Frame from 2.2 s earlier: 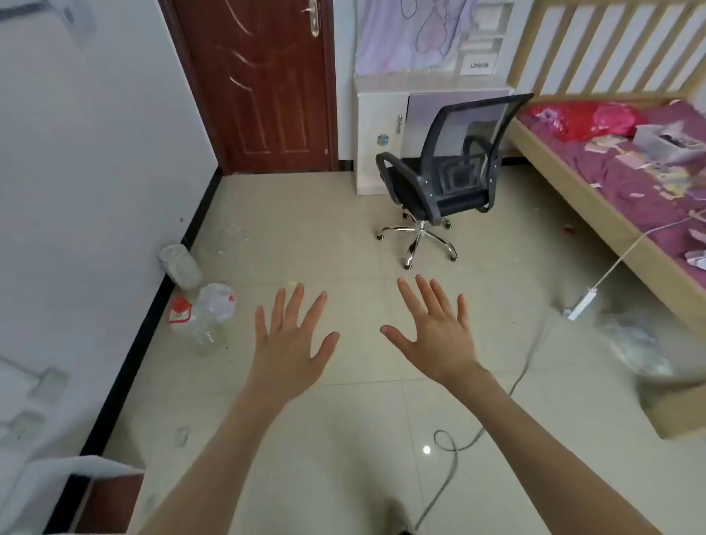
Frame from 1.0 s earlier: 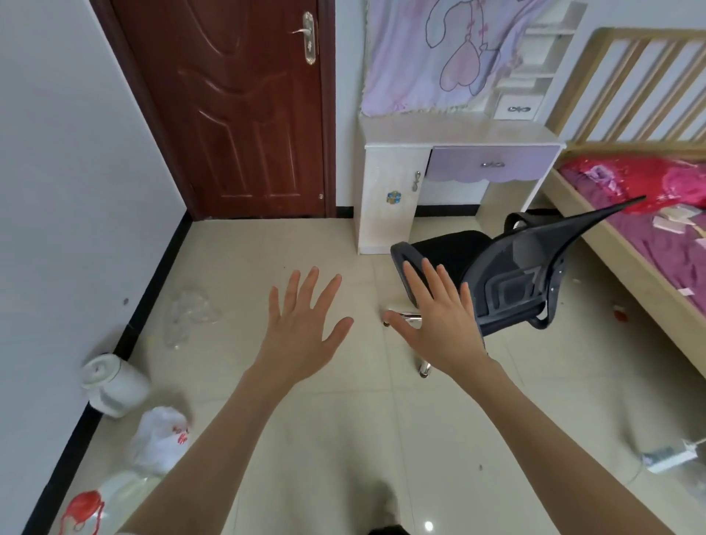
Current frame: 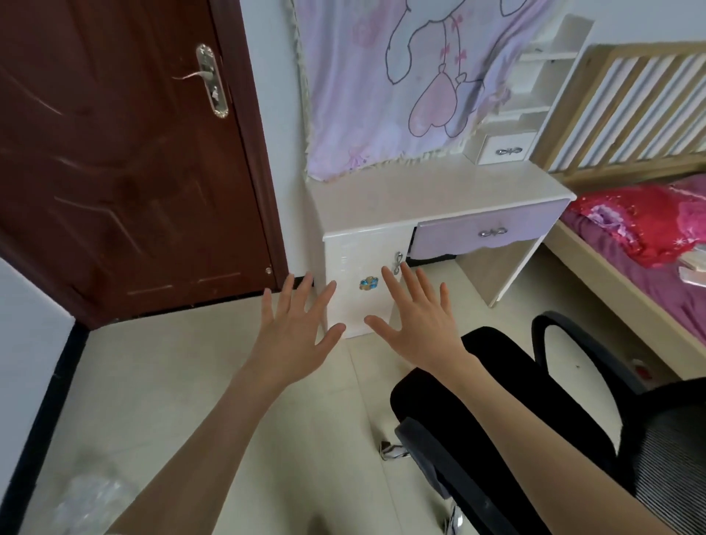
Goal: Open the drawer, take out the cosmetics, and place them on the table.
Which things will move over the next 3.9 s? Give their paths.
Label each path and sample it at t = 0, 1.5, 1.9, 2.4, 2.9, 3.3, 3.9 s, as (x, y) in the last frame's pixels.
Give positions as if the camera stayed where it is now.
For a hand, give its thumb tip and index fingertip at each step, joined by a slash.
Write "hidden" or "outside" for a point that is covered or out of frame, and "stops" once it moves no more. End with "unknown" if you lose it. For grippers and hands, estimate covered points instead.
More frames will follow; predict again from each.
wide drawer with lilac front: (491, 231) (491, 231) (491, 231) (499, 224) (501, 228) (497, 240) (497, 246)
left hand: (341, 321)/(331, 276) (434, 224)/(435, 210) (449, 222)/(450, 210) (449, 222)/(449, 213) (450, 216)/(450, 209) stops
right hand: (367, 312)/(388, 261) (455, 220)/(469, 209) (487, 219)/(492, 232) (494, 224)/(489, 230) (509, 219)/(498, 237) (520, 232)/(508, 248) (524, 240)/(506, 252)

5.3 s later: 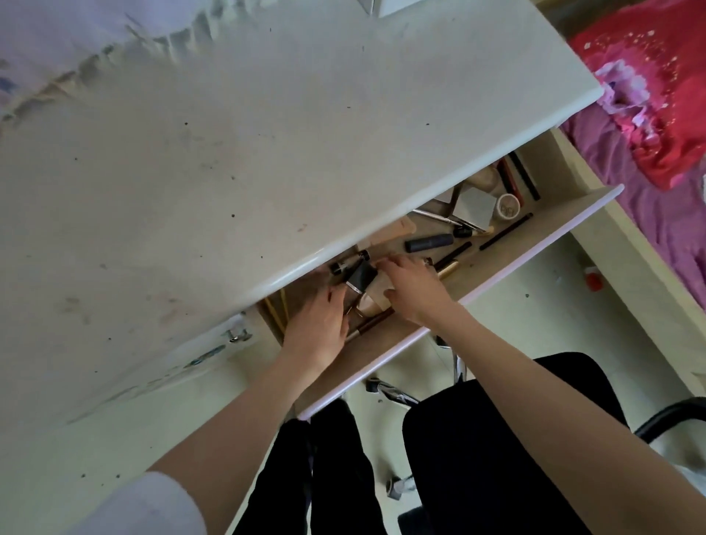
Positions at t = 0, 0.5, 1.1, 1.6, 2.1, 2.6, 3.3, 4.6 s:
foundation bottle with black cap: (353, 283) (355, 278) (293, 158) (107, 49) (128, 11) (122, 26) stops
cream oval bottle with shiny cap: (376, 293) (378, 287) (374, 165) (185, 29) (173, 13) (175, 27) stops
small vial with black ends: (349, 263) (349, 263) (349, 263) (349, 263) (349, 263) (349, 263) (376, 292) hidden
small vial with black ends: (420, 260) (420, 260) (420, 260) hidden hidden hidden (414, 272) (407, 269)
pink lip gloss tube: (380, 269) (380, 269) (380, 269) (380, 269) (380, 269) (380, 269) (380, 269) (386, 288)
left hand: (348, 310)/(344, 278) (352, 303)/(340, 279) (308, 194)/(291, 155) (132, 81)/(112, 44) (133, 34)/outside (230, 177)/(213, 140) (371, 298)/(366, 281) (374, 286)/(385, 283)
right hand: (388, 288)/(376, 256) (384, 300)/(379, 264) (369, 182)/(382, 170) (193, 58)/(214, 48) (171, 34)/(186, 25) (277, 164)/(288, 130) (415, 269)/(405, 245) (415, 270)/(411, 264)

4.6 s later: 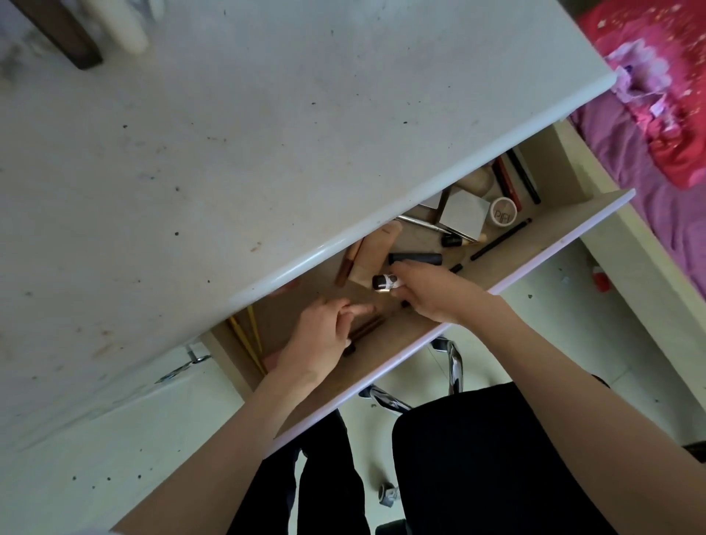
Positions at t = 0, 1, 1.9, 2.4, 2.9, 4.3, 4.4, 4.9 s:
small vial with black ends: hidden (292, 58) (311, 14) stops
small vial with black ends: (387, 282) (337, 11) outside stops
pink lip gloss tube: (357, 310) (292, 37) (291, 8) stops
slim gold tube: hidden (317, 7) (334, 22) stops
peach squeeze tube: (374, 255) (374, 255) (374, 255) (374, 255) (373, 252) (382, 154) (323, 143) (154, 114)
brown lip tint with peach cap: (347, 263) (347, 263) (347, 263) (347, 263) (347, 263) (267, 174) (225, 166) (146, 140)
left hand: (346, 306)/(360, 301) (288, 53)/(273, 57) (298, 75)/(279, 39) (304, 264)/(304, 227) (327, 309)/(335, 268) (217, 194)/(221, 193) (185, 195)/(184, 193) (99, 165)/(94, 161)
right hand: (394, 287)/(391, 278) (327, 15)/outside (350, 78)/(369, 36) (372, 245)/(377, 204) (369, 254)/(386, 265) (402, 167)/(396, 179) (340, 150)/(338, 169) (184, 113)/(188, 126)

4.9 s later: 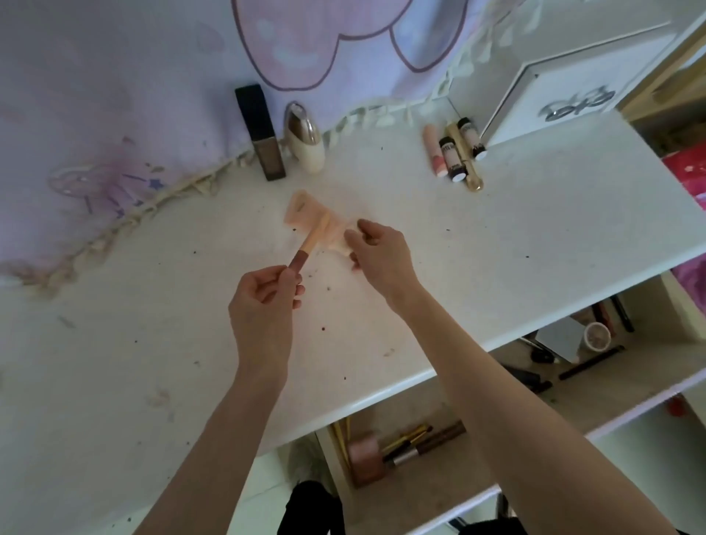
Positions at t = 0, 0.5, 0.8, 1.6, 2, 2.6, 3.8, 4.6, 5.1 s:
peach squeeze tube: (320, 224) (305, 211) stops
brown lip tint with peach cap: (309, 244) (399, 181) (416, 158) (419, 152) stops
pair of yellow makeup brushes: (343, 439) (343, 439) (343, 439) (343, 439) (343, 439) (343, 439) (349, 400) (362, 399) (365, 440)
brown cosmetic pencil with white cap: (428, 443) (428, 443) (428, 443) (428, 443) (428, 443) (434, 445) (438, 395) (430, 396) (427, 407)
left hand: (286, 269)/(285, 268) (390, 187)/(382, 196) (430, 169)/(416, 167) (413, 339)/(405, 302) (392, 460)/(415, 444) (403, 436)/(402, 425) (372, 411)/(340, 378) (369, 408)/(360, 408) (382, 422)/(375, 427)
right hand: (350, 231)/(347, 238) (451, 259)/(468, 228) (458, 260)/(481, 224) (458, 315)/(466, 275) (455, 428)/(442, 423) (455, 429)/(452, 427) (453, 406)/(453, 408) (439, 410)/(443, 414) (439, 428)/(441, 431)

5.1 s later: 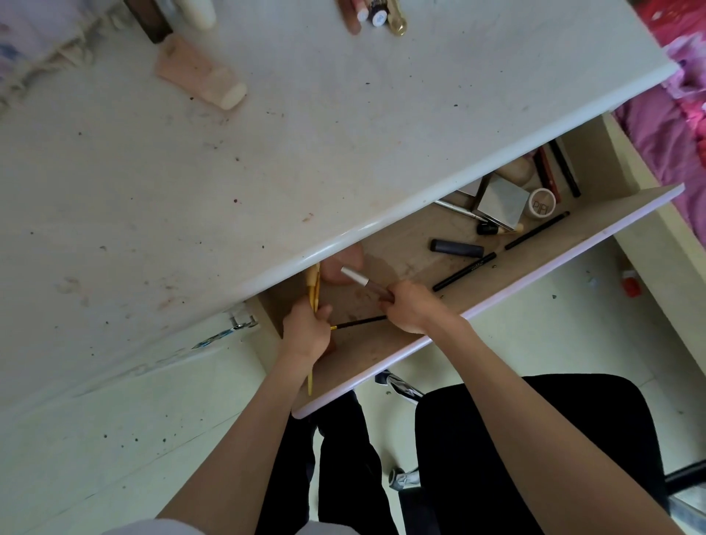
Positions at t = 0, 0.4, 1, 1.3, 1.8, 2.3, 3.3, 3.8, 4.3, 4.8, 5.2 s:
pair of yellow makeup brushes: (312, 322) (320, 329) (304, 144) (325, 73) (336, 36) stops
brown cosmetic pencil with white cap: (371, 286) (373, 302) (414, 107) (373, 52) (356, 47) (348, 36) stops
thin black and gold brush: (357, 322) (354, 340) (379, 107) (351, 58) (336, 29) stops
small pink square blush case: (317, 339) (317, 339) (317, 339) (317, 339) (317, 339) (317, 339) (317, 339) (303, 331) (285, 321) (258, 306) outside
rounded peach compact: (343, 265) (343, 265) (343, 265) (343, 265) (343, 265) (343, 265) (351, 268) (359, 294) (385, 285) (306, 230) (38, 235)
left hand: (325, 303)/(320, 310) (341, 326)/(343, 338) (311, 126)/(321, 153) (331, 66)/(320, 90) (334, 54)/(323, 47) (342, 65)/(320, 32) (306, 307)/(318, 262) (312, 337)/(330, 326) (320, 328)/(324, 329) (256, 299)/(267, 276) outside
right hand: (379, 300)/(384, 306) (381, 325)/(385, 340) (407, 133)/(404, 143) (375, 71)/(381, 73) (368, 72)/(366, 58) (365, 74)/(365, 47) (364, 276)/(367, 236) (363, 301)/(367, 275) (386, 285)/(389, 263) (339, 214)/(331, 208) (87, 217)/(113, 203)

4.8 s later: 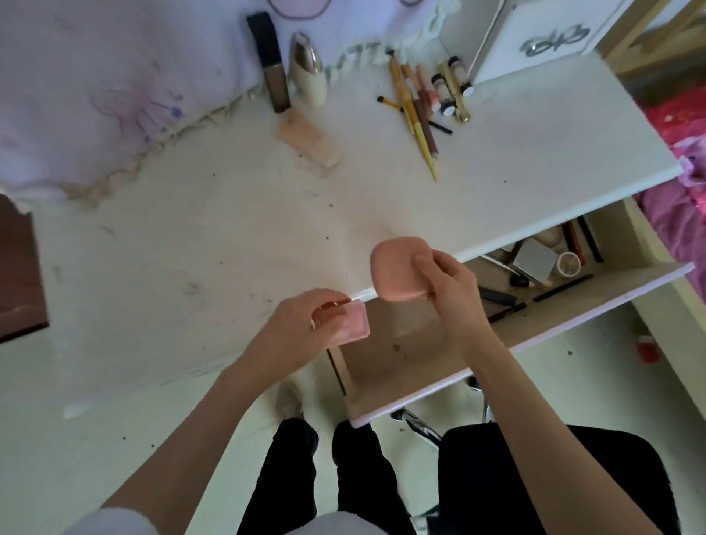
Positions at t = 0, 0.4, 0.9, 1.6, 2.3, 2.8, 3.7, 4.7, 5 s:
small pink square blush case: (346, 322) (137, 267) (115, 237) (108, 239) (108, 239) (108, 239) (108, 239) (108, 239) hidden
rounded peach compact: (400, 268) (209, 251) (158, 223) (163, 227) stops
grey rectangular makeup palette: (507, 243) (507, 243) (507, 243) (507, 243) (507, 243) (506, 247) (505, 272) (189, 198) (154, 175)
square silver compact: (534, 259) (534, 259) (534, 259) (534, 259) (534, 259) (534, 253) (546, 276) (271, 212) (209, 175)
left hand: (341, 316)/(350, 299) (129, 267)/(118, 253) (107, 253)/(93, 235) (352, 304)/(346, 263) (476, 275)/(508, 246) (498, 277)/(513, 248) (505, 283)/(499, 283) (160, 187)/(170, 170) (130, 170)/(128, 150)
right hand: (416, 257)/(409, 252) (219, 239)/(233, 229) (185, 225)/(198, 201) (400, 300)/(404, 267) (522, 274)/(536, 252) (539, 265)/(538, 244) (560, 277)/(549, 267) (283, 216)/(276, 207) (222, 183)/(220, 174)

